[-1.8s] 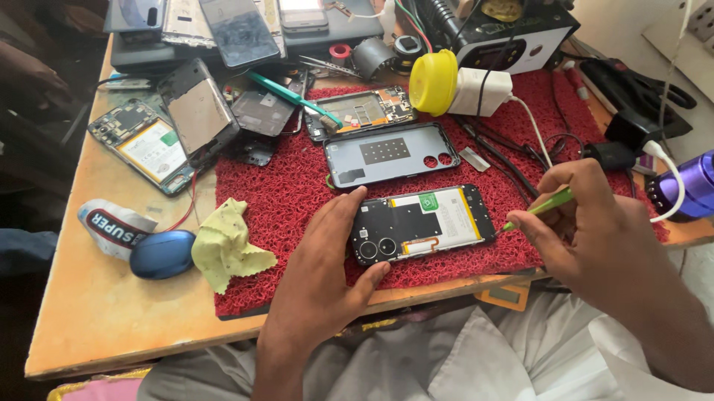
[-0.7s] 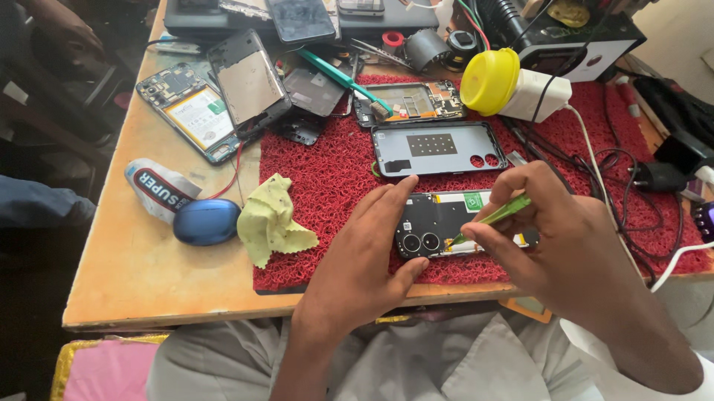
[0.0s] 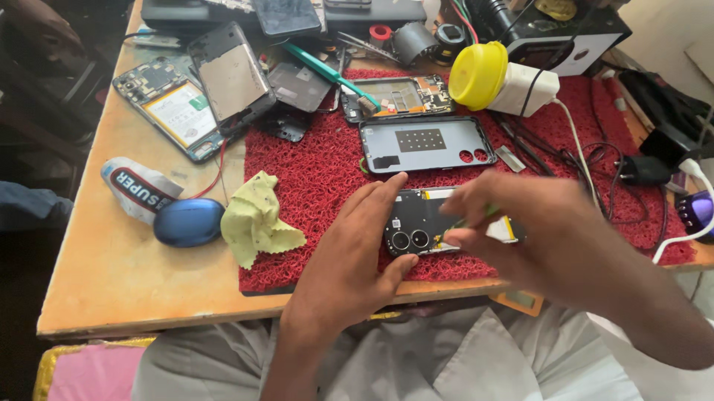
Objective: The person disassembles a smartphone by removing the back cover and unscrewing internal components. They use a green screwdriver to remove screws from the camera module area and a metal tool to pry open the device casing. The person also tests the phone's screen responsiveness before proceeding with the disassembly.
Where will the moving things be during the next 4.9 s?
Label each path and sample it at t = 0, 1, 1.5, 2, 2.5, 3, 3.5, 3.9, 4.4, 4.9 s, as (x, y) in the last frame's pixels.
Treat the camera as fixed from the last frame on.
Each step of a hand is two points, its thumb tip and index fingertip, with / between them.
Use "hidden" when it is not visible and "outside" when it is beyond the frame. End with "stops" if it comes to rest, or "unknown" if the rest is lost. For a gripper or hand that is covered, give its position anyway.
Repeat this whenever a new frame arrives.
green screwdriver: (471, 221) (472, 227) (484, 215) (480, 221) (515, 205) (584, 213) (604, 238) (587, 238) (576, 233) (557, 227)
opened black smartphone with two camera lenses: (451, 219) (453, 221) (452, 221) (454, 220) (462, 218) (462, 215) (476, 214) stops
left hand: (414, 263)/(398, 174) (412, 264)/(405, 189) (414, 262)/(410, 195) (414, 265)/(423, 209) (431, 263)/(428, 216) (434, 253)/(431, 253) (437, 248)/(434, 246) (425, 252)/(420, 250) (437, 157)/(435, 151) (416, 206)/(406, 150)
right hand: (451, 242)/(475, 226) (460, 242)/(453, 203) (475, 223)/(483, 189) (470, 238)/(467, 202) (496, 210)/(498, 171) (574, 207)/(588, 170) (598, 229)/(613, 200) (587, 233)/(604, 206) (579, 228)/(594, 205) (544, 224)/(558, 191)

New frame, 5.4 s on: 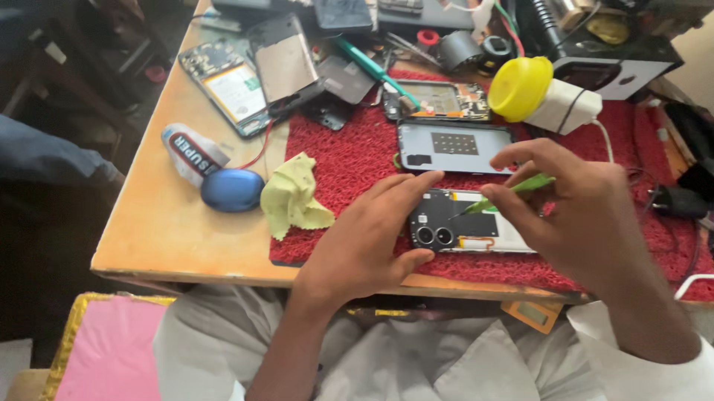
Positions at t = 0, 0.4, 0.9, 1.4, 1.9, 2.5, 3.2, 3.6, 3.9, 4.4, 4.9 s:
green screwdriver: (508, 194) (484, 191) (480, 193) (492, 188) (514, 182) (567, 184) (598, 215) (601, 216) (597, 212) (568, 221) (568, 224)
left hand: (425, 261)/(434, 171) (422, 260)/(426, 173) (426, 257)/(430, 187) (424, 259)/(428, 194) (427, 260)/(426, 194) (435, 224)/(434, 213) (446, 211)/(450, 209) (432, 221)/(444, 211) (431, 220)/(443, 206) (434, 214)/(436, 202) (435, 227)/(438, 203)
right hand: (485, 193)/(501, 160) (471, 194)/(493, 186) (470, 198)/(457, 170) (480, 199)/(481, 172) (500, 186)/(497, 162) (567, 180)/(576, 155) (611, 204)/(628, 195) (607, 206)/(628, 196) (596, 210)/(614, 204) (558, 222)/(572, 215) (559, 222)/(571, 216)

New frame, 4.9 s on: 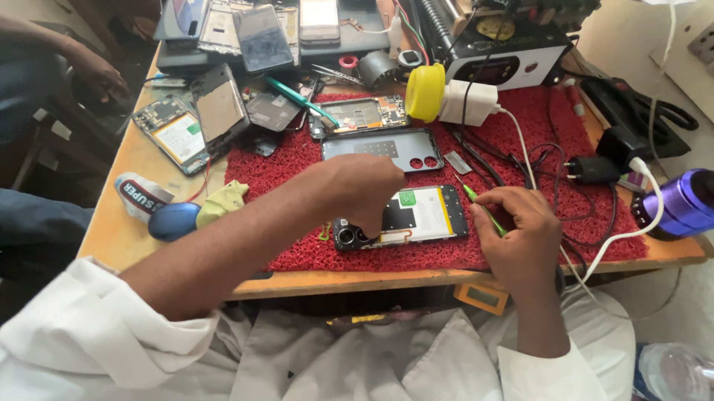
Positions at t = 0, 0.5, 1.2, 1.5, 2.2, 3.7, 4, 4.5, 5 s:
metal tweezers: (338, 76) (338, 76) (338, 76) (338, 76) (338, 76) (378, 240) (385, 268) (382, 273) (469, 214)
left hand: (366, 230)/(369, 208) (372, 231)/(363, 212) (329, 220)/(324, 207) (339, 226)/(333, 217) (329, 229)/(323, 224) (352, 245)/(347, 234) (345, 254)/(340, 246) (350, 264)/(348, 240) (335, 228)/(342, 221)
right hand: (474, 207)/(481, 201) (402, 327)/(398, 314) (463, 263)/(463, 243) (461, 230)/(471, 210) (345, 144)/(331, 119) (386, 250)/(374, 232) (383, 283)/(382, 265) (379, 282)/(376, 264) (469, 228)/(454, 173)

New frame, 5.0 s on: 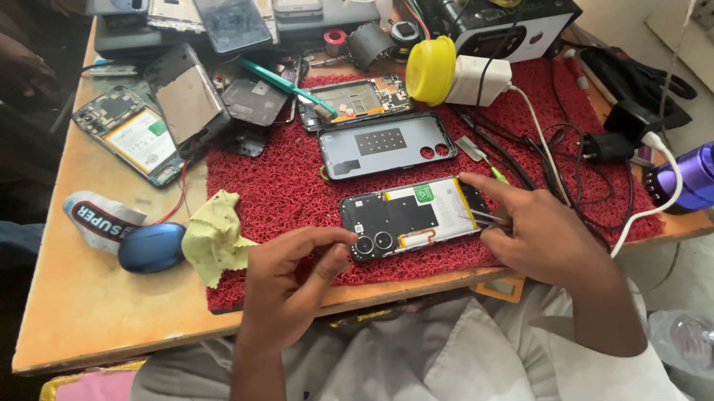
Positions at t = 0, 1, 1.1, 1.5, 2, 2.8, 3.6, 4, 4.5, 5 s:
green screwdriver: (501, 178) (525, 187) (525, 175) (391, 202) (381, 211) (378, 208) (361, 212) (339, 215) (381, 199) (370, 183)
metal tweezers: (491, 219) (509, 165) (509, 165) hidden hidden hidden hidden hidden hidden hidden
opened black smartphone with two camera lenses: (415, 217) (405, 223) (404, 225) (399, 226) stops
left hand: (345, 249)/(350, 239) (344, 249)/(348, 242) (345, 247)/(347, 240) (360, 262)/(349, 223) (358, 266)/(347, 226) (359, 266)/(348, 226) (358, 262)/(347, 225) (358, 264)/(347, 227) (358, 262)/(347, 226) (365, 269)/(344, 218)
right hand: (488, 233)/(466, 171) (542, 185)/(548, 176) (548, 168)/(550, 158) (436, 186)/(437, 170) (429, 194)/(431, 177) (426, 193)/(426, 177) (415, 202)/(408, 160) (396, 206)/(387, 163) (415, 189)/(422, 146) (398, 173)/(404, 134)

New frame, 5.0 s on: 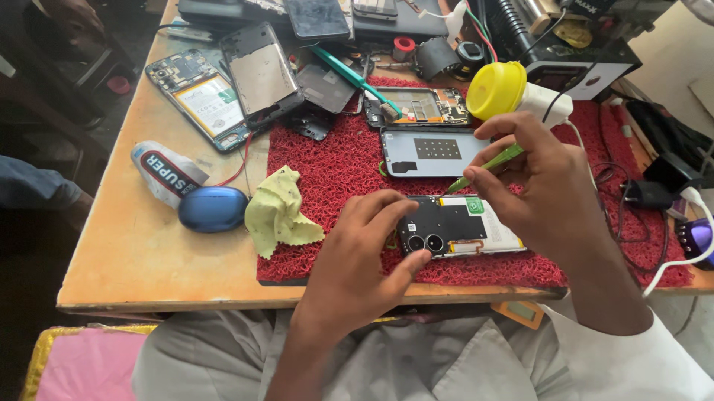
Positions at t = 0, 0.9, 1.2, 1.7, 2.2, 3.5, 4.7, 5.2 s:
green screwdriver: (483, 170) (459, 169) (454, 168) (461, 173) (463, 170) (475, 165) (636, 181) (619, 199)
metal tweezers: (564, 185) (564, 185) (564, 185) (564, 185) (564, 185) (564, 185) (564, 185) (574, 169)
left hand: (424, 259)/(411, 207) (420, 269)/(398, 182) (420, 268)/(400, 183) (422, 267)/(401, 184) (420, 268)/(402, 187) (419, 267)/(402, 192) (413, 200)/(416, 194) (415, 197)/(407, 195)
right hand: (469, 172)/(483, 137) (444, 158)/(468, 156) (442, 171)/(458, 155) (450, 169)/(476, 163) (466, 163)/(491, 159) (466, 165)/(467, 146) (582, 195)/(586, 187) (582, 188)/(586, 179)

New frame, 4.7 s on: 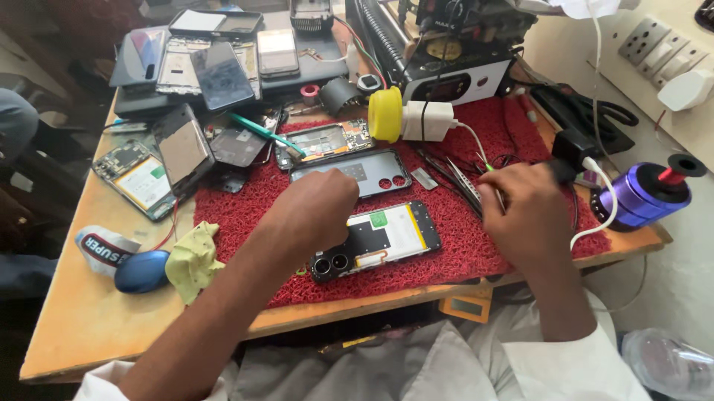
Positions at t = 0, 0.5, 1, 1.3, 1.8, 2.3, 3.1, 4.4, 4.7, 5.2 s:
green screwdriver: (492, 172) (484, 190) stops
metal tweezers: (465, 184) (472, 166) (374, 218) (369, 216) (368, 218) (370, 222) (367, 222) (349, 226) (344, 224) (277, 249)
opened black smartphone with two camera lenses: (376, 241) (373, 240) (366, 237) (361, 237) (360, 237) (361, 237) (360, 238) (357, 239) (356, 239) (367, 222)
left hand: (329, 222)/(332, 216) (327, 220)/(322, 220) (336, 277)/(309, 202) (333, 279)/(304, 205) (331, 277)/(304, 208) (332, 278)/(305, 210) (331, 279)/(305, 212) (332, 283)/(292, 200) (331, 282)/(290, 199) (271, 235)/(298, 229)
right hand: (485, 188)/(488, 180) (485, 182)/(491, 172) (394, 228)/(380, 213) (394, 227)/(378, 212) (390, 227)/(380, 216) (391, 231)/(384, 218) (387, 231)/(378, 219) (372, 233)/(364, 219) (364, 231)/(356, 218) (344, 258)/(336, 237)

